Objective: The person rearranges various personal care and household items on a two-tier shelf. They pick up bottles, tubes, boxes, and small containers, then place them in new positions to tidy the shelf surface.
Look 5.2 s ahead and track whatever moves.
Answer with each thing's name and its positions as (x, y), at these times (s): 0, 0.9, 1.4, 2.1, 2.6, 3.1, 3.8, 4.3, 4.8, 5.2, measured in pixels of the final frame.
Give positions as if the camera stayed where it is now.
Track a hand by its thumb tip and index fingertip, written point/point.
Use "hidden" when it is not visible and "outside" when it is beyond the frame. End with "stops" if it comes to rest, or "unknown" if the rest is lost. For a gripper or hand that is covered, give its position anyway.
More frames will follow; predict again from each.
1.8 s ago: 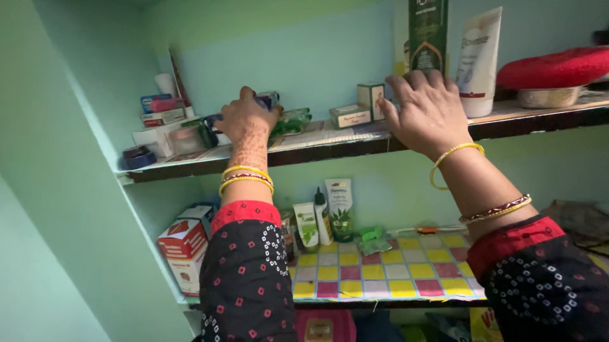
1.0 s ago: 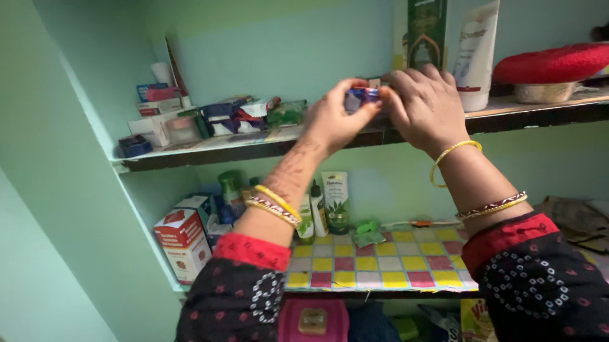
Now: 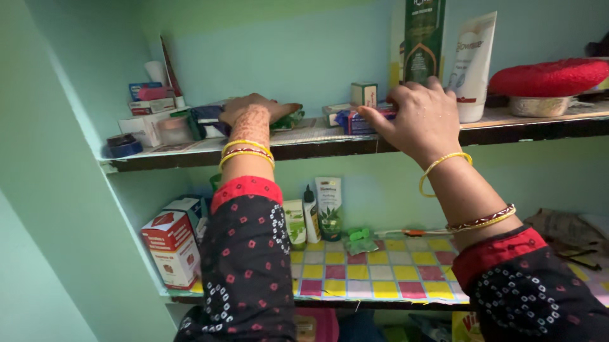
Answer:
red and white soap pack: hidden (324, 103) (342, 110) (338, 113) (339, 114) (343, 107) (351, 110) (351, 112) (354, 110) (359, 104)
blue soap box with yellow end: (211, 112) (211, 112) (211, 112) (230, 102) (251, 115) (254, 76) (345, 92) (352, 96) (360, 89) (363, 88)
left hand: (302, 107)/(257, 105) (315, 94)/(304, 100) (341, 102)/(346, 92) (230, 115)/(204, 101) (262, 126)/(244, 102) (263, 82)/(250, 65) (294, 81)/(287, 76) (347, 79)/(339, 86) (359, 51)/(355, 66) (327, 46)/(335, 67)
right hand: (363, 112)/(396, 107) (389, 96)/(396, 98) (362, 109)/(362, 85) (357, 116)/(366, 97) (358, 117)/(367, 98) (360, 115)/(373, 97) (363, 116)/(380, 72) (360, 114)/(364, 71) (363, 118)/(366, 69) (364, 117)/(375, 71)

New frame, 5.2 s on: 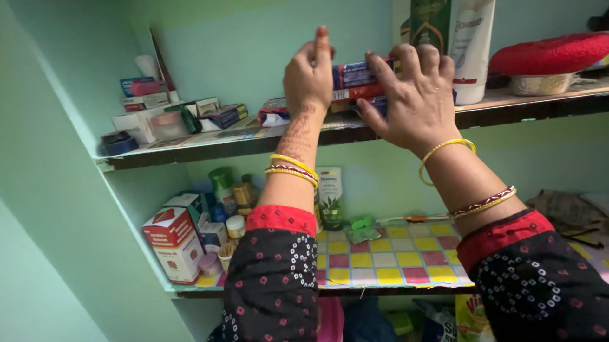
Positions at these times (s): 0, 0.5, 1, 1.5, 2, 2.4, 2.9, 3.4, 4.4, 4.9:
red and white soap pack: (358, 92) (357, 92) (360, 89) (366, 88) (375, 90) (373, 90) (370, 91) (371, 90) (366, 93) (366, 93)
left hand: (322, 32)/(332, 54) (305, 34)/(327, 79) (320, 34)/(336, 73) (322, 35)/(343, 66) (311, 33)/(346, 65) (314, 34)/(348, 67) (317, 37)/(344, 73) (321, 37)/(345, 72) (231, 99)/(215, 97) (245, 110)/(222, 108)
right hand: (363, 105)/(373, 56) (362, 103)/(377, 57) (362, 102)/(385, 53) (361, 103)/(384, 54) (362, 103)/(385, 55) (362, 104)/(377, 55) stops

